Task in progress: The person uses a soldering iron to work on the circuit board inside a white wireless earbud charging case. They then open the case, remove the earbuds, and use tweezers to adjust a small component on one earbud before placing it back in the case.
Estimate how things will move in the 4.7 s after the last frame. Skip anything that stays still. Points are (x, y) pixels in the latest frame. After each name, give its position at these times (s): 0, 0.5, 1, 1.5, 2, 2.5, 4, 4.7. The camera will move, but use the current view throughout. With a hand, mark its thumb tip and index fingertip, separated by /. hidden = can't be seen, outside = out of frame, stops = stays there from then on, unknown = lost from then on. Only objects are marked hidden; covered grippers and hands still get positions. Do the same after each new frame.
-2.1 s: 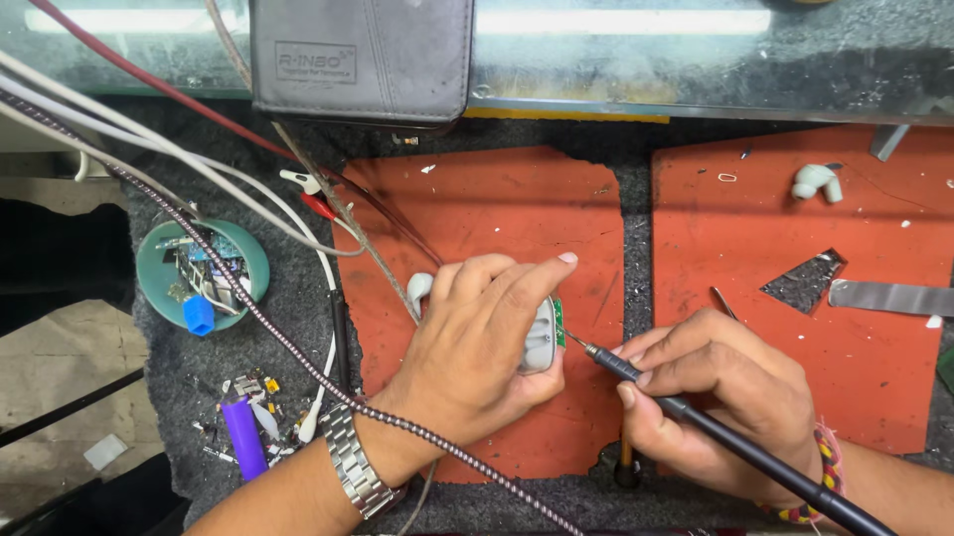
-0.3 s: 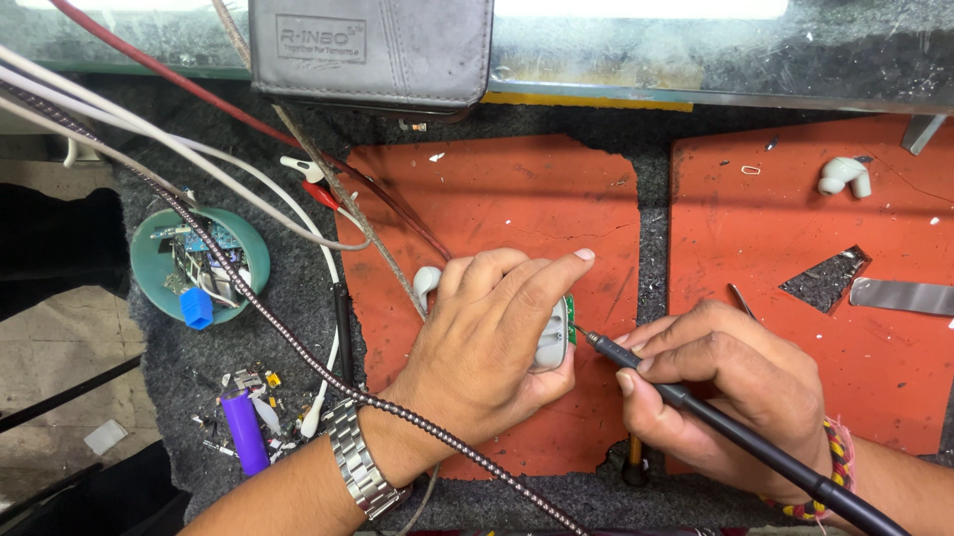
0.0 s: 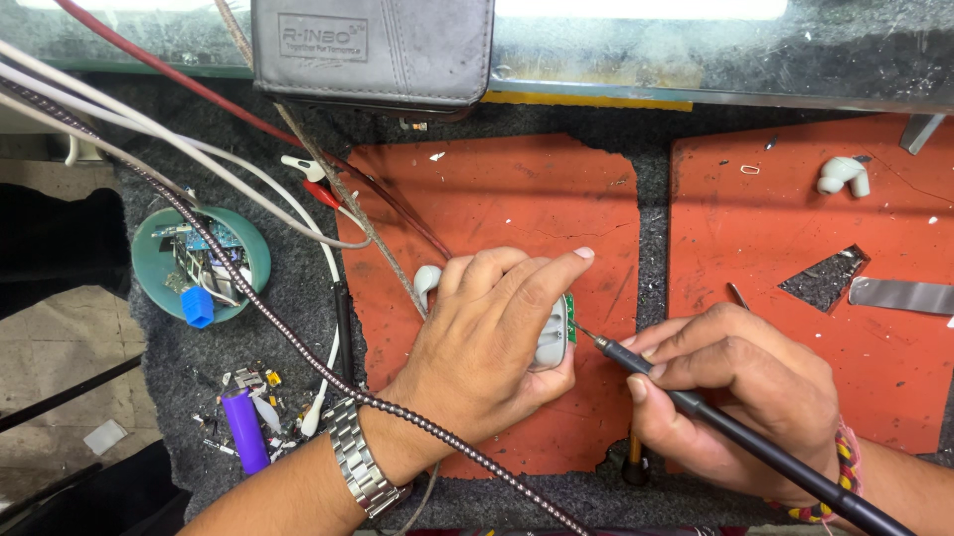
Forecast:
black soldering iron: (733, 430) (800, 386) (798, 436) outside outside outside (716, 401) (715, 401)
white earbud charging case with green circuit board: (552, 332) (546, 317) (548, 369) (542, 395) (522, 390) (524, 395) (527, 330) (528, 334)
left hand: (559, 366)/(581, 252) (558, 345)/(577, 232) (562, 393)/(584, 276) (551, 426)/(573, 305) (536, 418)/(555, 294) (535, 432)/(555, 301) (544, 357)/(558, 232) (544, 361)/(557, 238)
right hand: (632, 375)/(667, 373) (722, 325)/(765, 328) (750, 374)/(781, 375) outside outside outside (603, 362)/(641, 355) (603, 362)/(642, 356)

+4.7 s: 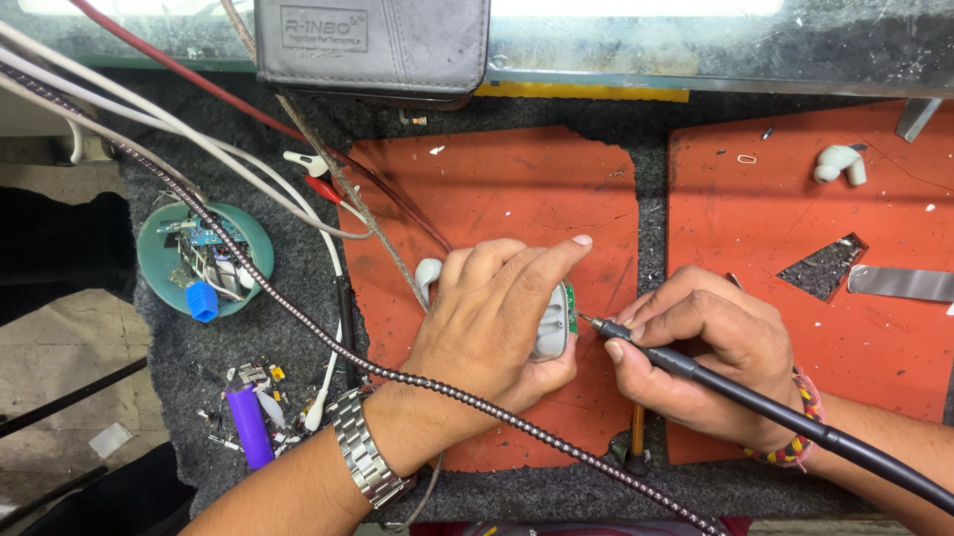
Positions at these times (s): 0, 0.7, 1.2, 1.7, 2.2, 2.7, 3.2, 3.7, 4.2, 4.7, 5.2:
black soldering iron: (713, 381) (711, 385) (710, 387) (711, 387) (708, 377) (709, 374) (715, 377) (814, 375) (750, 395) (745, 383) (743, 378)
white earbud charging case with green circuit board: (552, 322) (551, 325) (550, 325) (550, 325) (552, 307) (559, 306) (557, 306) (547, 318) (575, 376) (563, 367) (559, 366)
left hand: (564, 347)/(579, 239) (564, 351)/(579, 241) (563, 352)/(578, 242) (563, 352)/(579, 243) (565, 335)/(582, 224) (569, 333)/(592, 224) (570, 334)/(588, 224) (568, 346)/(563, 222) (603, 397)/(608, 293) (601, 399)/(576, 290) (599, 390)/(573, 287)
right hand: (616, 348)/(650, 342) (617, 352)/(651, 347) (616, 352)/(650, 349) (616, 353)/(650, 350) (619, 348)/(659, 343) (617, 343)/(658, 339) (626, 345)/(664, 340) (738, 321)/(778, 307) (643, 367)/(696, 331) (637, 363)/(703, 324) (639, 358)/(701, 319)

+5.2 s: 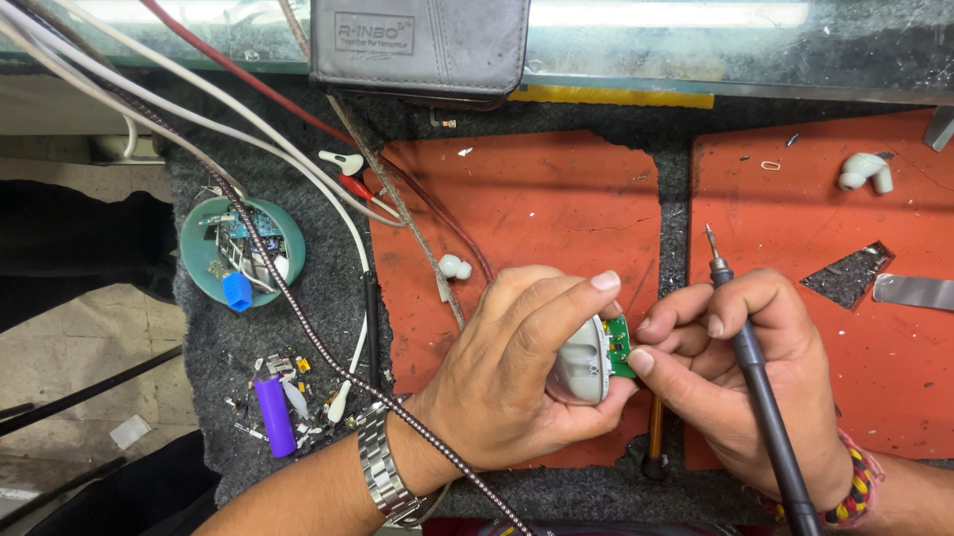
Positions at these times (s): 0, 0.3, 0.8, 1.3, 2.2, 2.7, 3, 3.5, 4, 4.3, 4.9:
black soldering iron: (756, 380) (757, 381) (804, 451) (787, 438) (851, 458) (826, 474) (815, 475) (827, 484) (755, 491) (749, 477) outside
white earbud charging case with green circuit board: (584, 359) (579, 359) (594, 383) (606, 419) (614, 453) (641, 455) (645, 456) (636, 461) (576, 430) (564, 423) (563, 415)
left hand: (620, 385)/(600, 286) (614, 386)/(591, 285) (597, 369)/(608, 299) (591, 366)/(663, 357) (591, 374)/(691, 370) (634, 403)/(677, 365) (626, 412)/(682, 377) (635, 445)/(675, 377) (606, 466)/(595, 369) (600, 464)/(582, 360) (581, 456)/(585, 342)
right hand: (657, 360)/(716, 324) (657, 363)/(713, 330) (693, 438)/(786, 424) (689, 406)/(764, 388) (747, 421)/(825, 408) (719, 445)/(800, 429) (716, 435)/(790, 422) (717, 460)/(802, 450) (653, 466)/(731, 464) (642, 448)/(719, 446) outside

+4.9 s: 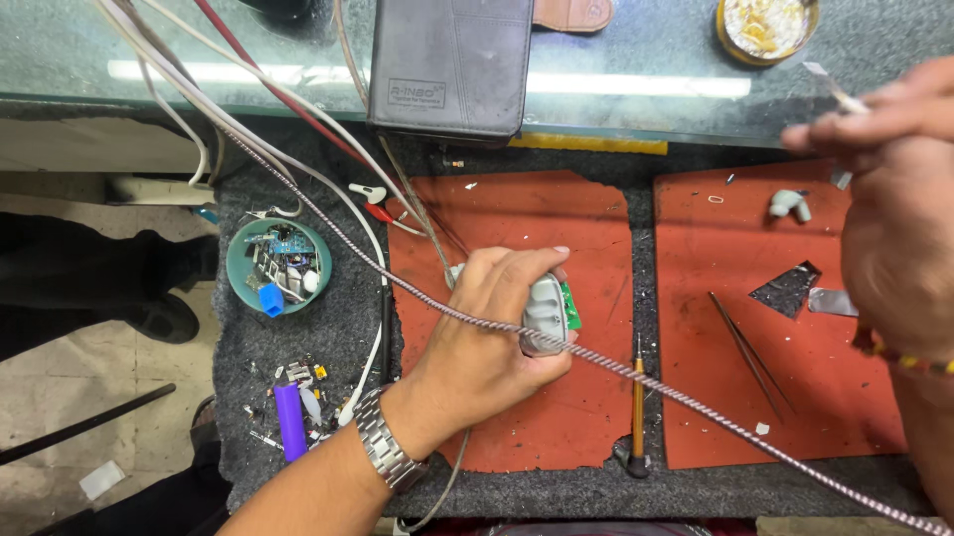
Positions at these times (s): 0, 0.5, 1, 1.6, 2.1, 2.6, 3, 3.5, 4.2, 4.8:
black soldering iron: (909, 137) (899, 118) (884, 124) (797, 371) (756, 359) (713, 348) (710, 342) (709, 341) (754, 336) (891, 66)
white earbud charging case with green circuit board: (546, 314) (555, 331) (549, 333) (555, 320) (558, 326) (571, 336) (577, 339) (575, 343) (560, 339) (563, 336)
left hand: (559, 354)/(559, 253) (565, 359)/(576, 267) (572, 357)/(570, 297) (576, 346)/(574, 297) (579, 347)/(577, 287) (589, 377)/(587, 286) (602, 385)/(596, 294) (594, 385)/(603, 296) (578, 364)/(582, 287) (574, 361)/(579, 290)
right hand: (867, 127)/(860, 142) (820, 103)/(853, 90) (810, 115)/(834, 102) (747, 359)/(763, 340) (824, 226)/(814, 226) (629, 361)/(674, 320) (632, 351)/(670, 311) (631, 346)/(669, 304) (695, 333)/(713, 306) (883, 80)/(888, 61)

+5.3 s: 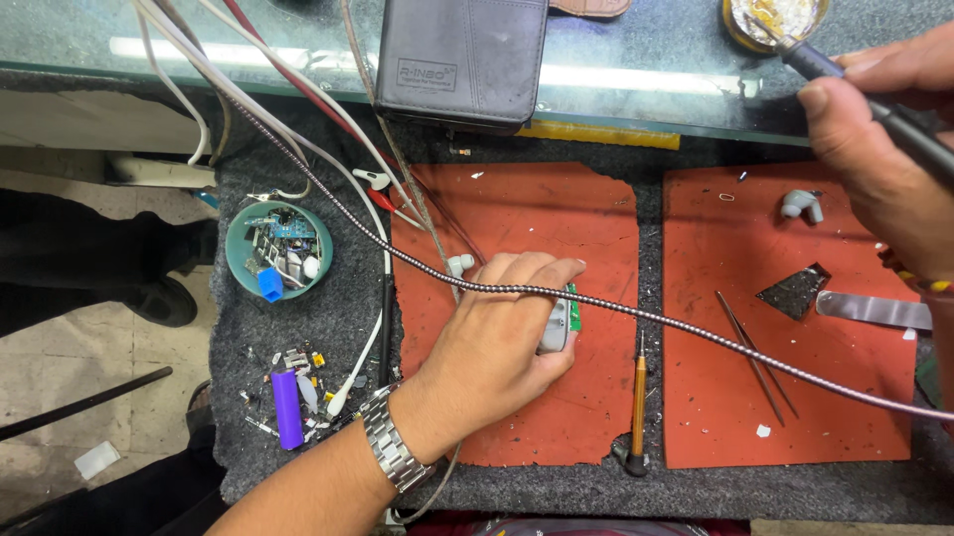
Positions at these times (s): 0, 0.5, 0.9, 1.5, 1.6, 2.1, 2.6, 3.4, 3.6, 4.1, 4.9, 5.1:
black soldering iron: (882, 118) (883, 120) (901, 118) (911, 108) (926, 79) (923, 70) (904, 92) (723, 333) (707, 322) (697, 308) stops
white earbud charging case with green circuit board: (556, 320) (555, 324) (559, 328) (560, 329) (559, 329) (557, 330) (556, 331) (564, 298) (566, 286) stops
left hand: (568, 342)/(578, 264) (567, 345)/(579, 270) (572, 352)/(583, 279) (573, 351)/(582, 285) (571, 354)/(581, 286) (569, 351)/(572, 295) (569, 353)/(580, 286) (570, 320)/(583, 236) (568, 310)/(582, 225) stops
right hand: (837, 115)/(863, 102) (803, 127)/(833, 105) (828, 109)/(865, 89) (840, 91)/(871, 67) (848, 79)/(875, 61) (842, 71)/(869, 65) (834, 84)/(864, 61) (656, 328)/(673, 318) (635, 309)/(657, 304) (629, 299)/(653, 294) stops

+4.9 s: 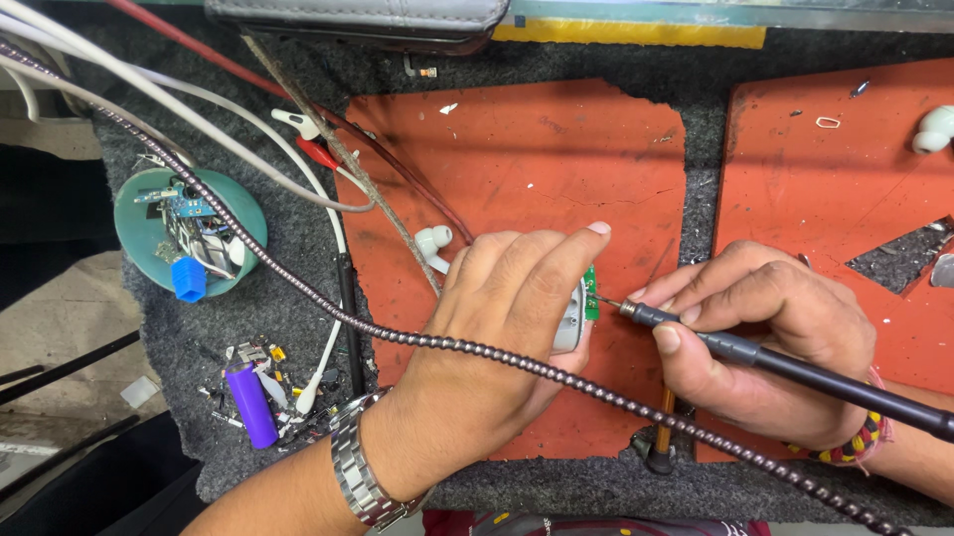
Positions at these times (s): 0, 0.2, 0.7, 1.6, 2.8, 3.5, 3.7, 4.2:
black soldering iron: (768, 359) (769, 359) (768, 360) (777, 366) outside (933, 330) (904, 319) outside
white earbud charging case with green circuit board: (571, 311) (571, 312) (570, 312) (571, 317) (575, 368) (581, 387) (580, 389) (528, 476)
left hand: (576, 333)/(596, 229) (576, 334)/(596, 227) (577, 336)/(597, 227) (579, 336)/(600, 230) (550, 430)/(626, 254) (626, 407)/(596, 301) (624, 402)/(605, 303) (569, 498)/(555, 374)
right hand: (661, 329)/(703, 322) (661, 329)/(702, 322) (662, 330)/(704, 323) (665, 333)/(704, 331) outside/(937, 337) (826, 341)/(757, 368) (802, 340)/(742, 366) (932, 403)/(876, 450)

